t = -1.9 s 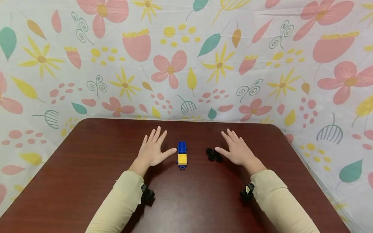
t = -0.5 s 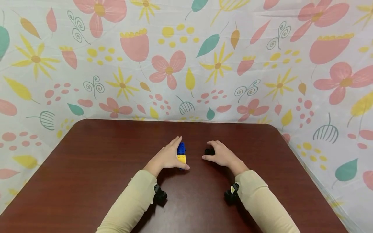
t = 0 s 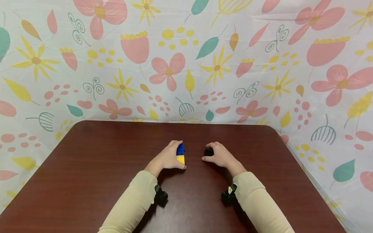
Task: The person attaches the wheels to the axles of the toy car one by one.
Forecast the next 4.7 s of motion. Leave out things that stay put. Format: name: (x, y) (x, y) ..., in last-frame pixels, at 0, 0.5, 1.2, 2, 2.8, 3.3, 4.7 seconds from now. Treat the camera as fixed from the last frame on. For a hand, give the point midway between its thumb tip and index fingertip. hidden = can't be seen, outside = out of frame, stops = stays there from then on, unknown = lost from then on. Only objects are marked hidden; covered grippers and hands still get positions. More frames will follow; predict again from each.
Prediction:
black toy wheel: (207, 153) (207, 153) (207, 153) (207, 151) (207, 151) (207, 151) (207, 141)
right hand: (211, 152) (211, 152) (211, 152) (211, 151) (211, 152) (211, 151) (211, 141)

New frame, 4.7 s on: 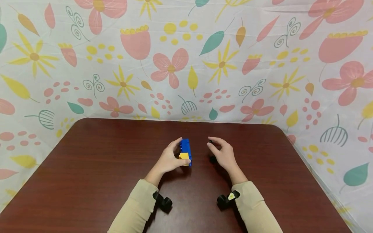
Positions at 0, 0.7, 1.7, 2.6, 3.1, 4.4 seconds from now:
blue and yellow toy car: (185, 152) (188, 153) hidden (193, 155) (193, 156) (197, 158)
black toy wheel: (210, 142) (206, 141) (199, 143) stops
right hand: (215, 141) (212, 142) (205, 143) (203, 144) (203, 144) (205, 141)

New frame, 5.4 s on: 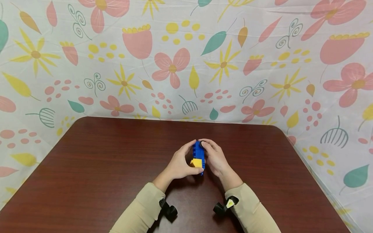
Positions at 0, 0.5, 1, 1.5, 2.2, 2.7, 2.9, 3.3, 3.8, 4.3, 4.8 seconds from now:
blue and yellow toy car: (199, 157) (199, 157) (199, 157) (197, 156) (195, 153) (194, 151) (194, 151) (192, 149) stops
black toy wheel: (202, 144) (202, 144) (202, 144) (200, 143) (197, 142) (197, 140) (196, 140) (194, 138) stops
left hand: (205, 154) (205, 154) (206, 153) (203, 152) (201, 150) (200, 148) (200, 147) (198, 146) stops
right hand: (206, 141) (206, 141) (207, 141) (207, 139) (211, 138) (217, 138) (218, 138) (219, 143) (219, 150) (219, 153) (218, 157)

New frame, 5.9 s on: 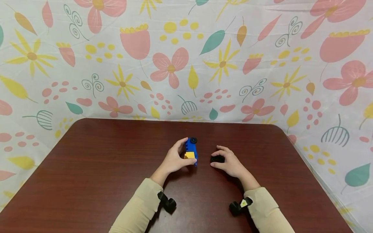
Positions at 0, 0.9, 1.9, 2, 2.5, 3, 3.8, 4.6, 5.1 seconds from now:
black toy wheel: (213, 159) (214, 155) (209, 147) (208, 146) (206, 147) (204, 147) (204, 148) (202, 148) (201, 149)
right hand: (217, 160) (218, 155) (212, 146) (212, 146) (211, 146) (208, 147) (209, 149) stops

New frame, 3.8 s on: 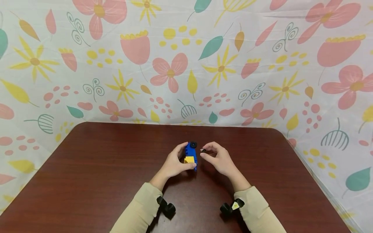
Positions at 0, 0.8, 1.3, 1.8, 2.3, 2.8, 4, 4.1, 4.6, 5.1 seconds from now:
black toy wheel: (203, 151) (201, 151) (200, 152) (199, 155) (197, 156) stops
right hand: (208, 152) (208, 155) (206, 154) (203, 154) (201, 156) (201, 155) (200, 152) stops

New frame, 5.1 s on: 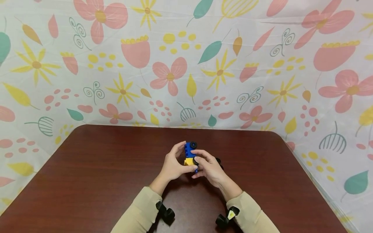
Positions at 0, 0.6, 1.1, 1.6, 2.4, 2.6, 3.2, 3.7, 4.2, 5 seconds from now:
black toy wheel: (193, 145) (193, 144) (192, 144) (192, 144) (191, 149) (192, 150) (192, 150) (192, 146) (196, 148) (197, 153)
black toy wheel: (196, 161) (196, 160) (194, 158) (193, 157) (194, 154) (195, 153) (194, 153) (196, 158) (199, 166) (198, 170)

